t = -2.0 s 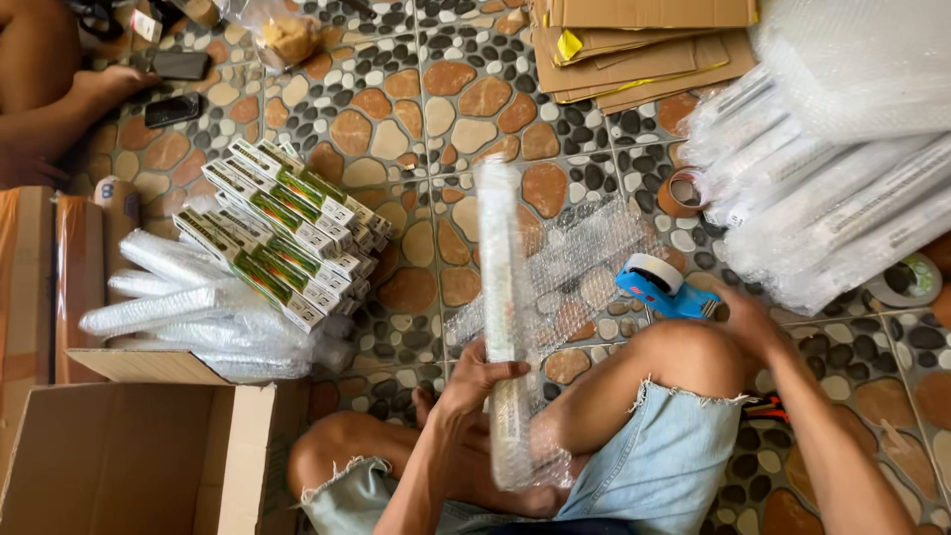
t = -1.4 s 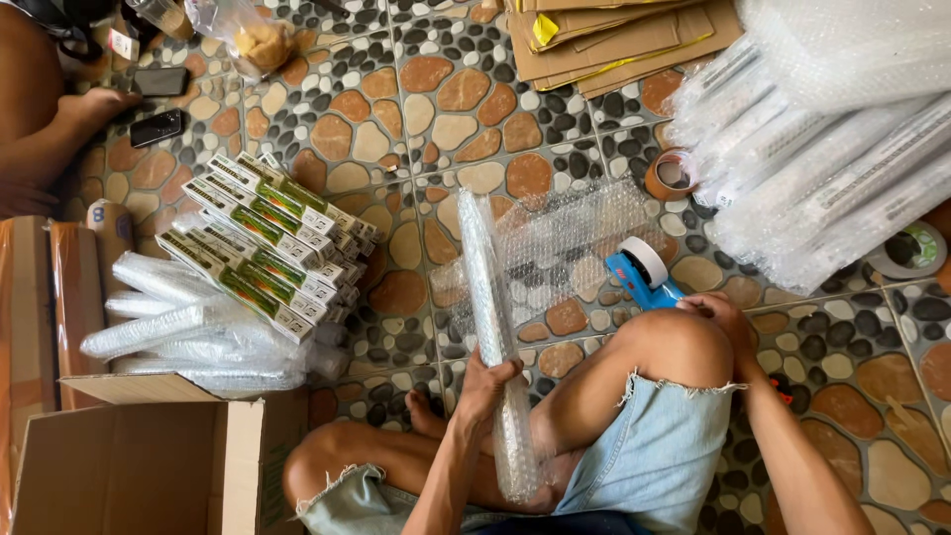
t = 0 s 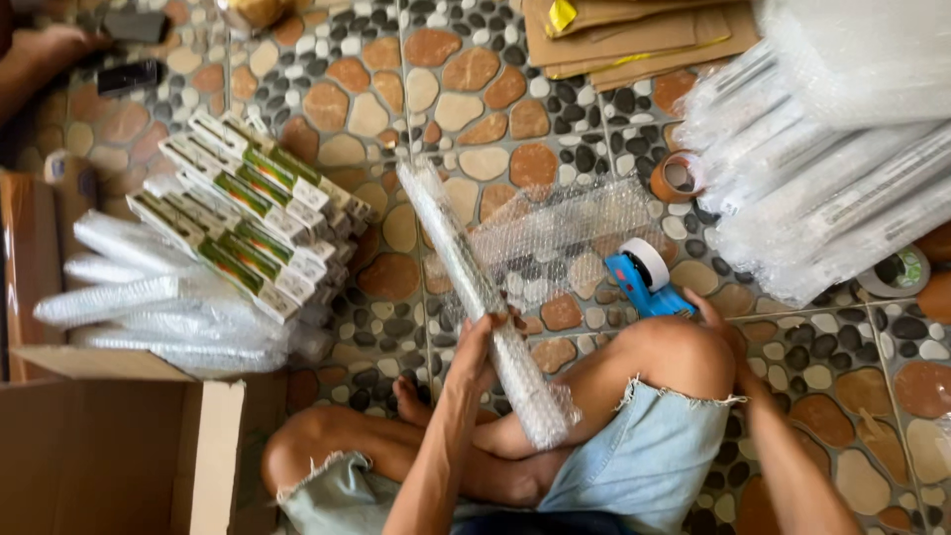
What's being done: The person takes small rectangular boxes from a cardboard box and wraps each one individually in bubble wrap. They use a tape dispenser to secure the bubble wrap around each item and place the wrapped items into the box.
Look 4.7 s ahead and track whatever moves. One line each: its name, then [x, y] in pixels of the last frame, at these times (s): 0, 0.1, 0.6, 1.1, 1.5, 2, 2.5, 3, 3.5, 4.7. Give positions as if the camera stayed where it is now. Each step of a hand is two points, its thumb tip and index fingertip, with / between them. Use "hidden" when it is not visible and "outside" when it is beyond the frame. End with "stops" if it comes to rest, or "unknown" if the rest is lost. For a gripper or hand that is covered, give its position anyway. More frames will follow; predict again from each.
long box in bubble wrap: [484, 305] [481, 297] [477, 283] [492, 277] [457, 289] [204, 268] [133, 348] stops
blue tape dispenser: [645, 282] [641, 278] [623, 227] [621, 233] [621, 233] [621, 233] [621, 233] [622, 252] [681, 250] [681, 250]
clear bubble wrap sheet: [553, 245] [553, 245] [553, 245] [553, 245] [553, 245] [553, 245] [496, 217] [488, 247] [483, 271] [483, 259]
left hand: [508, 315]/[513, 311] [507, 317]/[510, 309] [512, 300]/[503, 289] [528, 301]/[517, 292] [460, 316]/[465, 287] [374, 350]/[362, 303] [477, 330]/[467, 312] [501, 343]/[477, 307] [482, 363]/[473, 349] [472, 339]/[476, 327]
right hand: [675, 326]/[685, 290] [660, 315]/[671, 289] [658, 255]/[662, 254] [604, 311]/[607, 306] [478, 366]/[478, 333] [271, 377]/[272, 310] [514, 281]/[519, 246] [558, 257]/[566, 237] [488, 235]/[496, 220] [439, 165]/[429, 170]

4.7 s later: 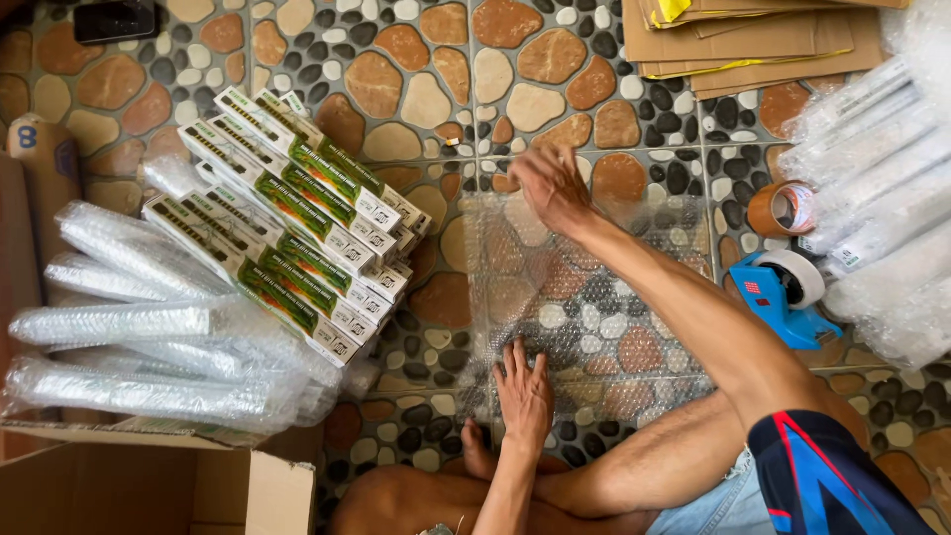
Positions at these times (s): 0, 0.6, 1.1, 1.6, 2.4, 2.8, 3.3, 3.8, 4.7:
clear bubble wrap sheet: [582, 305] [555, 286] [573, 241] [568, 271] [539, 261] [552, 271] stops
slim green and white box: [278, 195] [278, 195] [278, 195] [278, 195] [287, 195] [617, 258] [553, 322] [550, 329] [561, 334]
left hand: [538, 376]/[540, 361] [531, 368]/[526, 334] [579, 376]/[553, 338] [541, 374]/[532, 327] [518, 351]/[508, 331] [562, 368]/[557, 353] [576, 400]/[574, 390] [567, 395]/[569, 393] [568, 368]/[573, 364]
right hand: [529, 182]/[518, 187] [493, 258]/[493, 224] [556, 220]/[585, 193] [601, 276]/[629, 242] [326, 249]/[334, 222] [589, 310]/[598, 289] [611, 336]/[607, 319] [613, 344]/[607, 321] [596, 374]/[609, 323]

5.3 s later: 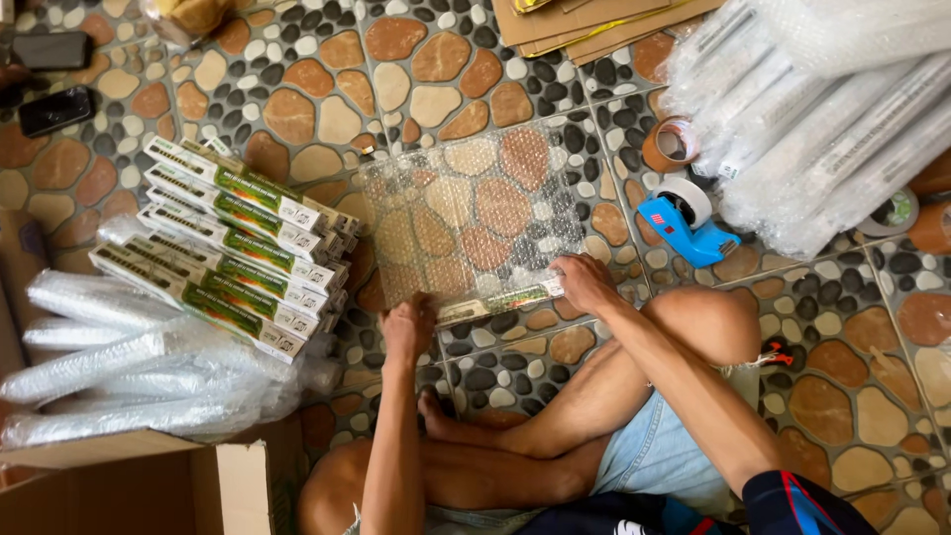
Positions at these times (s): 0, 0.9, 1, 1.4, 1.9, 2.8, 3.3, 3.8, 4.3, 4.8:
blue tape dispenser: [685, 223] [685, 223] [685, 223] [685, 223] [685, 223] [685, 223] [682, 230] [526, 195] [503, 231] [536, 214]
clear bubble wrap sheet: [473, 223] [473, 247] [476, 260] [484, 253] [478, 234] [472, 305] [515, 304] [482, 319] [477, 337] [477, 328]
slim green and white box: [490, 303] [491, 321] [492, 328] [496, 324] [488, 269] [472, 306] [514, 305] [482, 319] [478, 337] [477, 328]
left hand: [432, 311]/[429, 301] [508, 332]/[485, 318] [512, 339]/[485, 324] [512, 318]/[480, 312] [498, 273]/[475, 249] [493, 299]/[489, 269] [546, 319]/[532, 303] [500, 325]/[492, 318] [488, 336]/[482, 328] [492, 336]/[483, 323]
right hand: [562, 278]/[550, 271] [547, 322]/[547, 295] [548, 332]/[551, 304] [531, 343]/[519, 313] [494, 284]/[493, 234] [553, 295]/[522, 242] [697, 264]/[727, 231] [554, 235]/[561, 199] [529, 246]/[534, 242] [552, 262]/[557, 265]

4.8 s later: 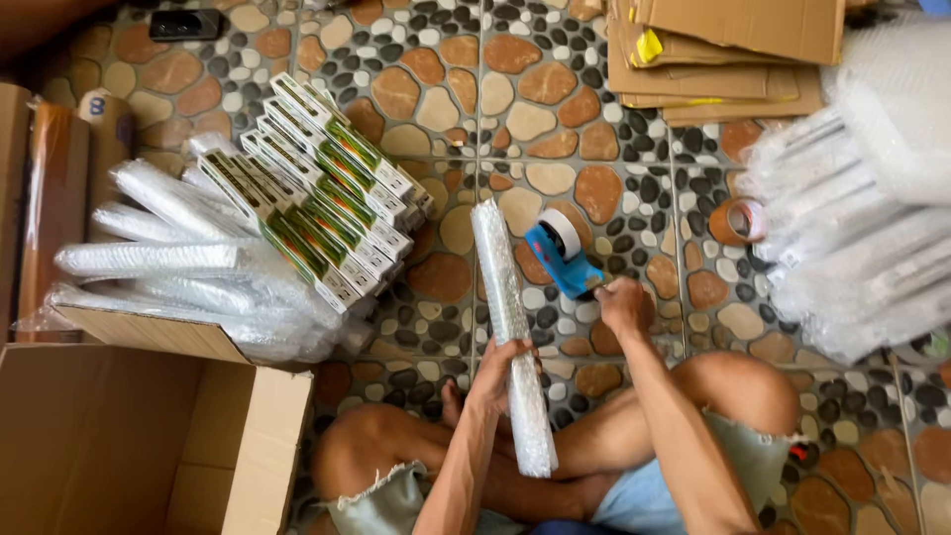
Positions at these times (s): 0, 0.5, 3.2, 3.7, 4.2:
clear bubble wrap sheet: [513, 339] [514, 355] hidden hidden [173, 301]
slim green and white box: [513, 339] [514, 355] hidden hidden [173, 301]
stack of bubble wrap sheets: hidden hidden outside outside [562, 354]
right hand: [600, 297]/[603, 301] [517, 336]/[543, 326] outside [853, 180]/[837, 155] [487, 489]/[471, 459]

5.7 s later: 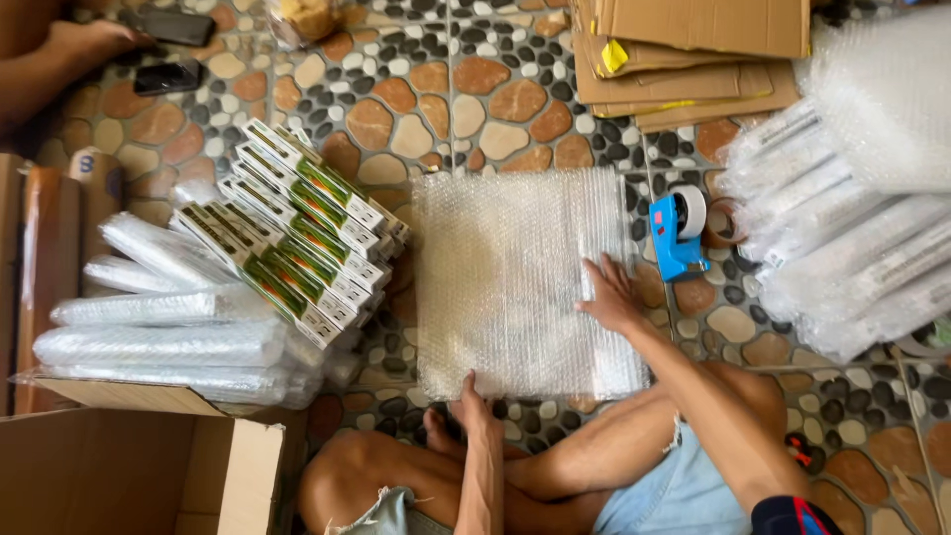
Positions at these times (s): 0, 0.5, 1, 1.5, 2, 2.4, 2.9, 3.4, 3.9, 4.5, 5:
slim green and white box: [254, 276] [254, 276] [250, 265] [542, 332] [541, 335] [536, 333] [535, 332] [519, 334] [520, 339] [530, 297] [524, 218]
clear bubble wrap sheet: [523, 282] [533, 284] [530, 278] [530, 278] [530, 275] [531, 269] [529, 257] [525, 255] [527, 267] [529, 248] [526, 218]
left hand: [471, 374]/[458, 388] [408, 348]/[372, 353] [338, 302]/[294, 314] [496, 348]/[506, 327] [503, 354]/[503, 332] [512, 350]/[499, 324] [494, 338]/[494, 318] [415, 325]/[405, 317] [546, 351]/[515, 335] [529, 309]/[522, 299] [536, 201]/[511, 185]
right hand: [573, 307]/[585, 257] [569, 313]/[568, 296] [538, 394]/[532, 376] [541, 384]/[541, 382] [542, 379]/[545, 383] [542, 366]/[541, 370] [540, 340]/[548, 336] [573, 341]/[568, 324] [564, 357]/[574, 330] [534, 303]/[542, 276] [525, 249]/[537, 207]

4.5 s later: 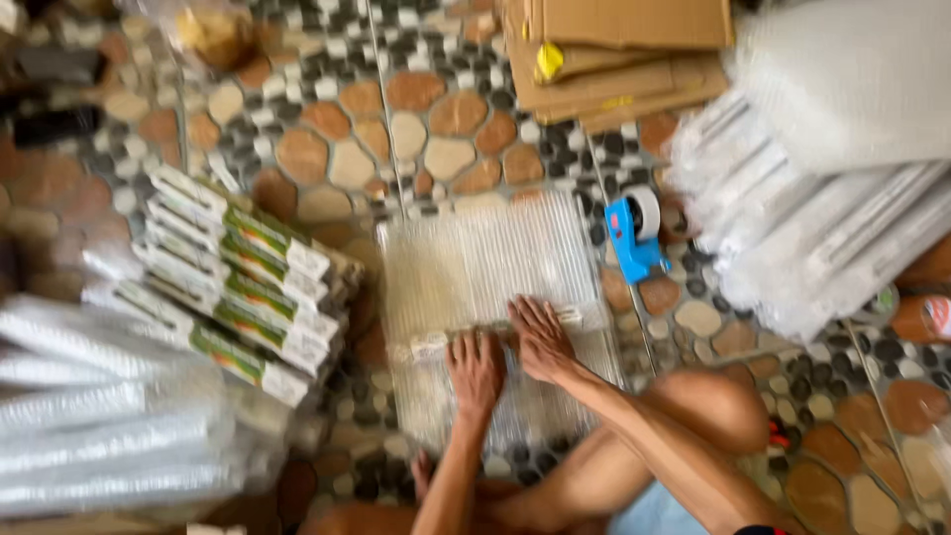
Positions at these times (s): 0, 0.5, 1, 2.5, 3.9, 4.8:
slim green and white box: [498, 331] [481, 248] [455, 277] [602, 358] [512, 317] [47, 477]
clear bubble wrap sheet: [490, 278] [483, 245] [454, 284] [590, 359] [503, 314] [91, 444]
left hand: [498, 341]/[490, 332] [491, 228]/[463, 214] [502, 286]/[500, 265] [623, 380]/[593, 350] [547, 332]/[508, 322] [453, 364]/[451, 361]
right hand: [502, 335]/[507, 305] [487, 278]/[493, 234] [515, 306]/[516, 271] [631, 310]/[634, 305] [565, 406]/[588, 396] [231, 521]/[234, 403]

